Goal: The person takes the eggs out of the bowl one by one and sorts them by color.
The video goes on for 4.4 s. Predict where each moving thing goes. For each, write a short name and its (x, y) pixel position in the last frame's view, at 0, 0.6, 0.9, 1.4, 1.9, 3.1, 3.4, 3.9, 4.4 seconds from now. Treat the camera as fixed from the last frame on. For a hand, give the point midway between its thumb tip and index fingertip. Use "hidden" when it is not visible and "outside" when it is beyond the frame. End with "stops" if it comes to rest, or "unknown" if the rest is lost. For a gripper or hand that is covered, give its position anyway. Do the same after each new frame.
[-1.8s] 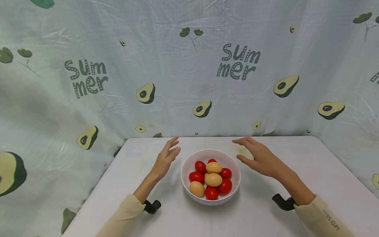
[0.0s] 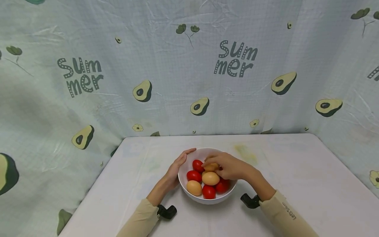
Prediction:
tan egg: (211, 167) (215, 163) (219, 158) (230, 146) (240, 141) (251, 142) (251, 145) (250, 150) (250, 151)
right hand: (207, 170) (209, 166) (213, 161) (225, 149) (235, 142) (245, 143) (246, 145) (246, 149) (245, 150)

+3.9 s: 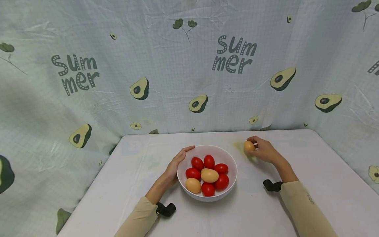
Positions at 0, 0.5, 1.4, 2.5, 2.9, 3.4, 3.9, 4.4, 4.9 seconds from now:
right hand: (245, 146) (244, 148) (244, 148) (223, 145) (211, 159) (204, 171) (203, 178) stops

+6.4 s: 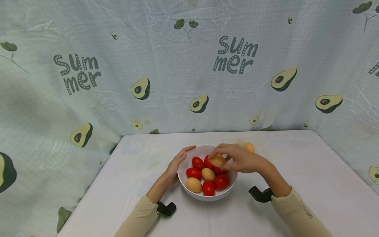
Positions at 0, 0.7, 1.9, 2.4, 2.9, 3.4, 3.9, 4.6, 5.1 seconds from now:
tan egg: (217, 161) (225, 152) (241, 142) (247, 139) (253, 137) (259, 136) (263, 139) (263, 145) (262, 146)
right hand: (213, 164) (220, 157) (236, 145) (242, 142) (248, 139) (254, 137) (258, 138) (258, 145) (258, 146)

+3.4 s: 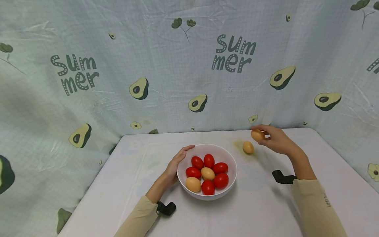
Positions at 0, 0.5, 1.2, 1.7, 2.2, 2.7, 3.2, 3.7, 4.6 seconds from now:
tan egg: (258, 135) (262, 138) (262, 144) stops
right hand: (253, 136) (257, 136) (258, 143) (257, 144) (257, 145) (258, 145) (257, 141) (246, 134) (205, 154)

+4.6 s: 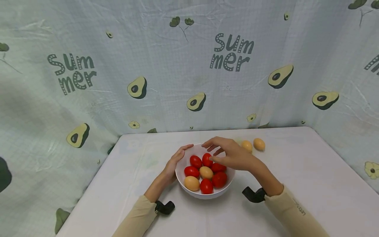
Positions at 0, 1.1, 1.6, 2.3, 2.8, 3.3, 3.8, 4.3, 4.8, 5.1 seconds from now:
tan egg: (191, 183) (191, 183) (193, 184) (194, 185) (195, 180) (200, 173) (206, 163) (214, 154) (221, 148) (224, 144)
right hand: (204, 153) (185, 178) (187, 182) (189, 185) (190, 180) (194, 172) (201, 165) (208, 155) (215, 150) (218, 146)

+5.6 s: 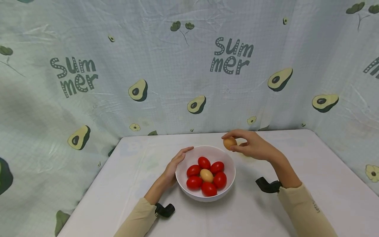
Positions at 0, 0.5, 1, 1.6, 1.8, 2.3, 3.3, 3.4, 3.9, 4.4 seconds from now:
tan egg: (230, 143) (235, 141) (240, 138) (245, 137) (246, 136) (253, 134) (266, 133) (267, 133) (272, 137) (275, 141)
right hand: (224, 145) (229, 144) (234, 141) (238, 139) (240, 138) (246, 136) (260, 133) (261, 133) (267, 135) (271, 140)

